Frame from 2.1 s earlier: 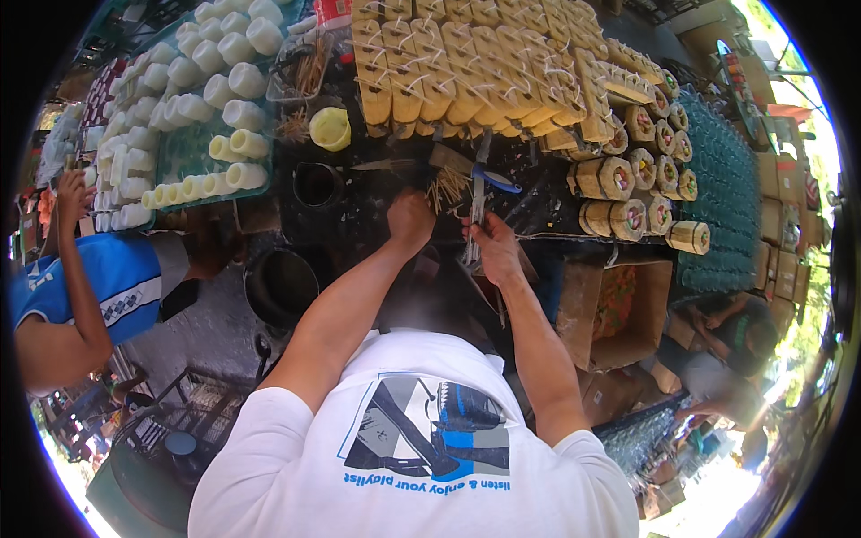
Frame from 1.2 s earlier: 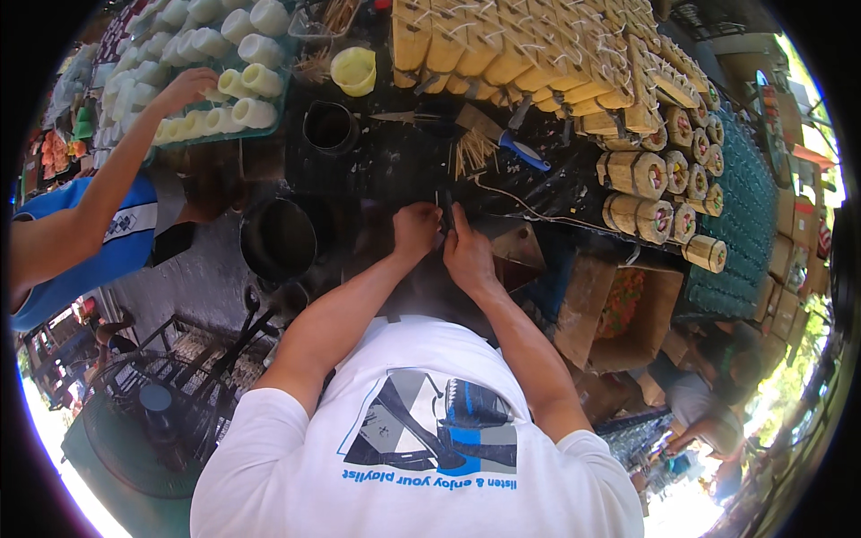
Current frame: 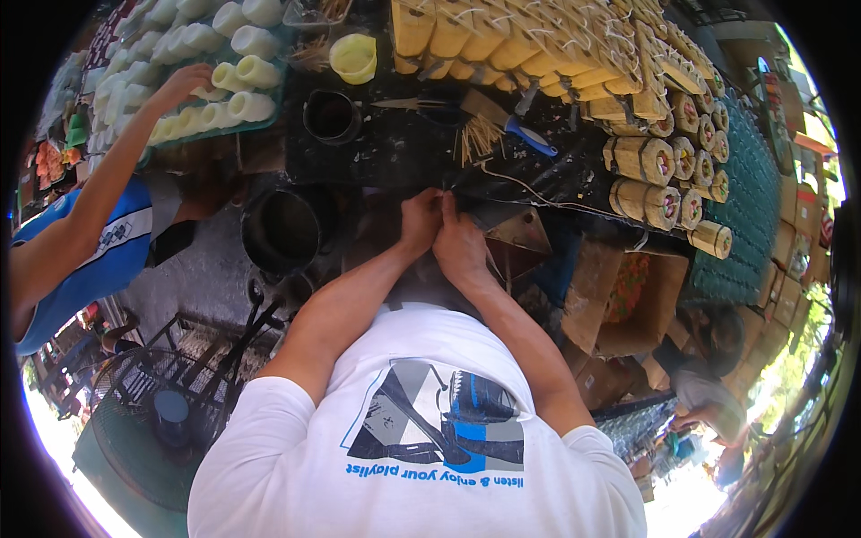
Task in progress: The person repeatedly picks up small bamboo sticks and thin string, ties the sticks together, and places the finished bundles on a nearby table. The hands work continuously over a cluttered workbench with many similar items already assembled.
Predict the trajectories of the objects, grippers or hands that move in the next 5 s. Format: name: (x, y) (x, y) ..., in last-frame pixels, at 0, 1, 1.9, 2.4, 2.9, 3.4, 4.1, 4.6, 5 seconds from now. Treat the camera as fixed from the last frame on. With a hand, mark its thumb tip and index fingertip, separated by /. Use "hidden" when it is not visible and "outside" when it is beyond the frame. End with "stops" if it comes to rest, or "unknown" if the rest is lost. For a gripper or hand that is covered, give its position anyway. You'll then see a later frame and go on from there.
metal utility knife: (447, 196) (449, 199) (488, 197) (477, 179) (452, 202) stops
thin bamboo stick: (443, 190) (444, 188) (455, 138) (443, 148) stops
left hand: (446, 199)/(443, 194) (441, 199)/(442, 194) (446, 155)/(446, 149) (443, 201)/(449, 193) stops
right hand: (444, 229)/(451, 195) (455, 224)/(454, 193) (480, 201)/(486, 197) (458, 180)/(460, 180) (453, 216)/(461, 192) stops

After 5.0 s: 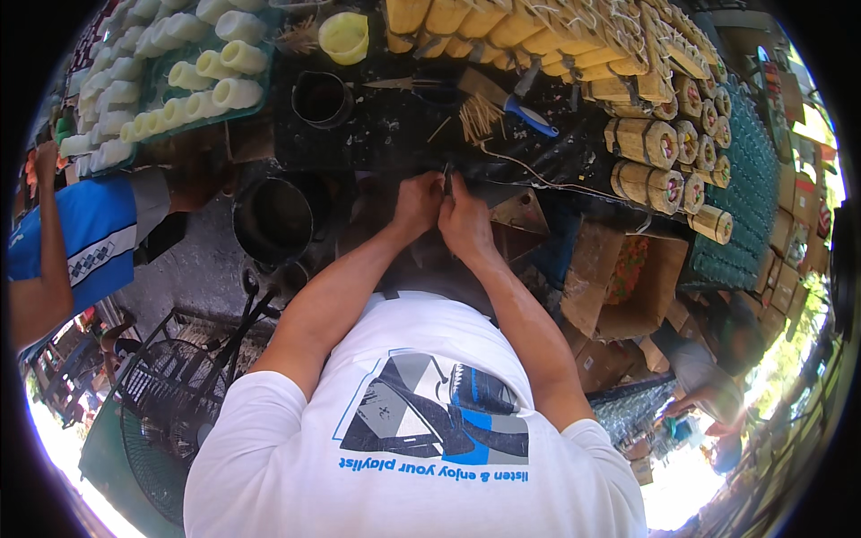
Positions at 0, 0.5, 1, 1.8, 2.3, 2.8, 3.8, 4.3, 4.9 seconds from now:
metal utility knife: (448, 184) (449, 196) (447, 186) (484, 196) (477, 194) (483, 198) (478, 136) (470, 170) (472, 209)
thin bamboo stick: (444, 175) (445, 173) (441, 173) (416, 91) hidden hidden hidden hidden hidden
thin bamboo stick: hidden hidden hidden hidden hidden hidden hidden (445, 170) (430, 152)
left hand: (442, 184)/(443, 177) (440, 183)/(442, 176) (437, 179)/(439, 173) (394, 109)/(396, 104) (403, 92)/(406, 84) (455, 118)/(449, 122) (428, 145)/(433, 146) (436, 177)/(444, 169) (428, 165)/(430, 165)
right hand: (449, 198)/(455, 175) (446, 199)/(449, 178) (453, 203)/(457, 181) (476, 197)/(482, 179) (470, 195)/(475, 180) (475, 197)/(483, 180) (461, 140)/(470, 134) (451, 169)/(452, 170) (458, 212)/(464, 208)

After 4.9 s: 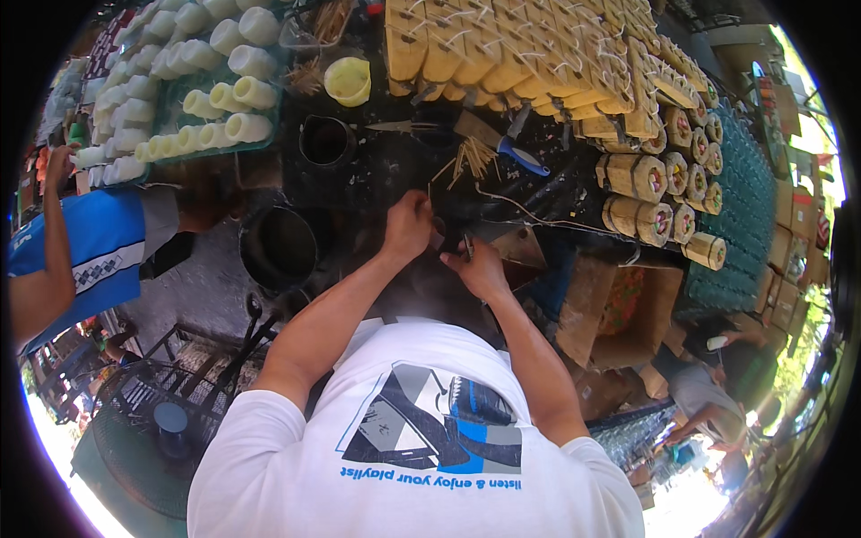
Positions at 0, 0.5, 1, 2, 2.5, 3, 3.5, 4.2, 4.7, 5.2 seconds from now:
metal utility knife: (468, 247) (437, 220) (439, 221) (438, 223) (438, 223) (437, 225) (435, 224) (435, 224) (435, 227) (457, 248)
thin bamboo stick: (429, 192) (432, 210) (437, 213) (437, 211) (438, 211) (438, 211) (437, 211) (436, 211) (434, 219) (301, 68)
left hand: (427, 205)/(429, 205) (432, 224)/(430, 220) (436, 224)/(435, 218) (436, 225)/(437, 217) (436, 224)/(438, 217) (435, 225)/(437, 218) (439, 235)/(438, 218) (436, 230)/(433, 220) (432, 231)/(430, 227) (293, 76)/(292, 77)
right hand: (454, 251)/(461, 246) (442, 232)/(447, 213) (440, 237)/(444, 216) (438, 238)/(442, 218) (437, 235)/(442, 217) (435, 236)/(441, 219) (431, 235)/(439, 225) (437, 235)/(442, 223) (438, 241)/(440, 220) (450, 232)/(447, 217)

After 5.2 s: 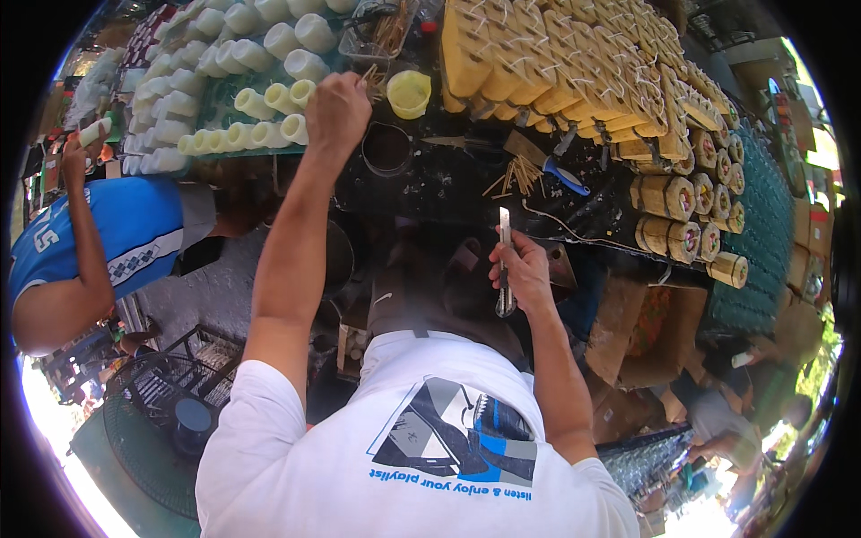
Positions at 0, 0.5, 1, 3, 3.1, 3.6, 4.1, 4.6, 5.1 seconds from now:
metal utility knife: (504, 260) (518, 267) (508, 247) (481, 239) (481, 235) (479, 233) (484, 229) (510, 249) (525, 259)
thin bamboo stick: hidden hidden hidden (478, 228) (479, 224) (479, 225) (477, 221) (379, 77) hidden
left hand: (360, 82)/(357, 83) (490, 197)/(487, 197) (476, 194)/(477, 187) (479, 242)/(477, 236) (479, 240)/(478, 234) (479, 239)/(478, 231) (470, 234)/(472, 227) (377, 79)/(371, 84) (485, 197)/(490, 193)
right hand: (500, 243)/(495, 230) (518, 249)/(514, 242) (504, 232)/(502, 226) (479, 248)/(485, 242) (478, 246)/(486, 240) (480, 241)/(486, 239) (492, 234)/(495, 229) (506, 235)/(505, 231) (516, 249)/(517, 241)

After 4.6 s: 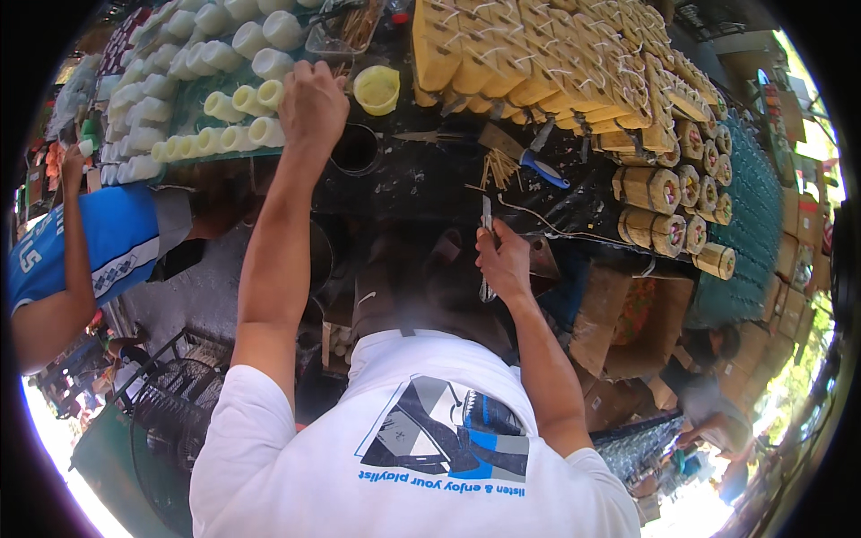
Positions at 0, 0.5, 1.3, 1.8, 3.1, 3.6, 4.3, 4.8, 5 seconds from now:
metal utility knife: (486, 245) (502, 254) (503, 251) (499, 246) (463, 229) (463, 227) (463, 231) (467, 239) (465, 230)
thin bamboo stick: hidden hidden hidden (468, 178) (458, 220) stops
left hand: (340, 76)/(335, 82) (459, 192)/(464, 187) (464, 172)/(461, 170) (462, 193)/(457, 185) (458, 233)/(456, 228) (460, 238)/(458, 228) (465, 243)/(460, 230) (460, 232)/(460, 230) (459, 231)/(459, 229)
right hand: (481, 231)/(481, 227) (492, 244)/(494, 235) (497, 243)/(497, 241) (493, 240)/(492, 231) (465, 242)/(468, 227) (461, 244)/(469, 231) (461, 245)/(468, 231) (467, 245)/(470, 231) (471, 245)/(475, 232)

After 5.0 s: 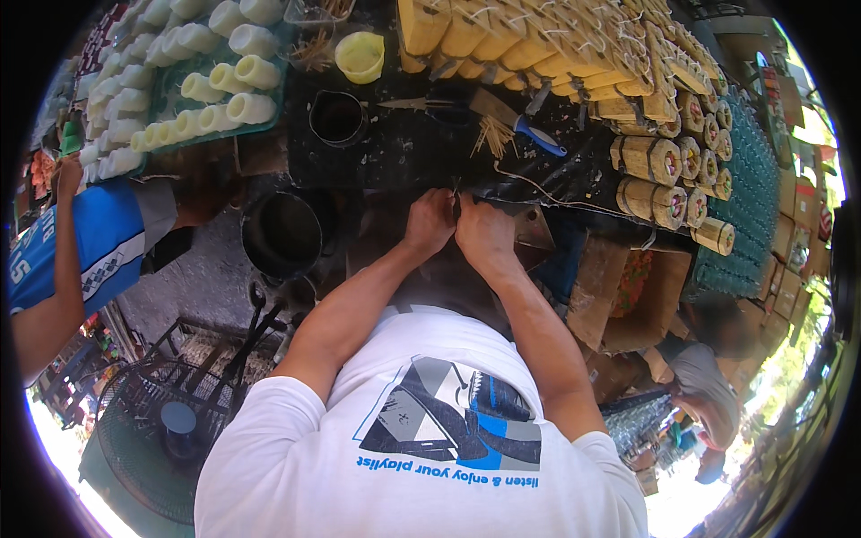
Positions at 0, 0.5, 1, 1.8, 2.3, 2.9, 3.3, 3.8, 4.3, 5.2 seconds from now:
metal utility knife: (457, 200) (461, 214) (458, 221) (504, 223) (489, 234) (491, 235) (500, 192) (506, 164) (451, 199) (451, 198)
thin bamboo stick: (452, 192) (454, 189) (453, 192) (360, 96) hidden hidden hidden hidden hidden hidden
thin bamboo stick: hidden hidden hidden hidden hidden (468, 140) (469, 177) (451, 179) (444, 190) (446, 189)
left hand: (451, 201)/(451, 199) (449, 202)/(450, 197) (448, 207)/(450, 199) (354, 122)/(356, 116) (361, 69)/(366, 63) (459, 156)/(457, 152) (459, 192)/(460, 190) (449, 199)/(449, 198) stops
right hand: (464, 216)/(467, 203) (463, 213)/(465, 209) (457, 218)/(455, 217) (498, 209)/(492, 212) (484, 223)/(480, 222) (486, 223)/(482, 218) (478, 189)/(489, 178) (486, 169)/(495, 167) (453, 216)/(457, 198) (452, 215)/(456, 204)

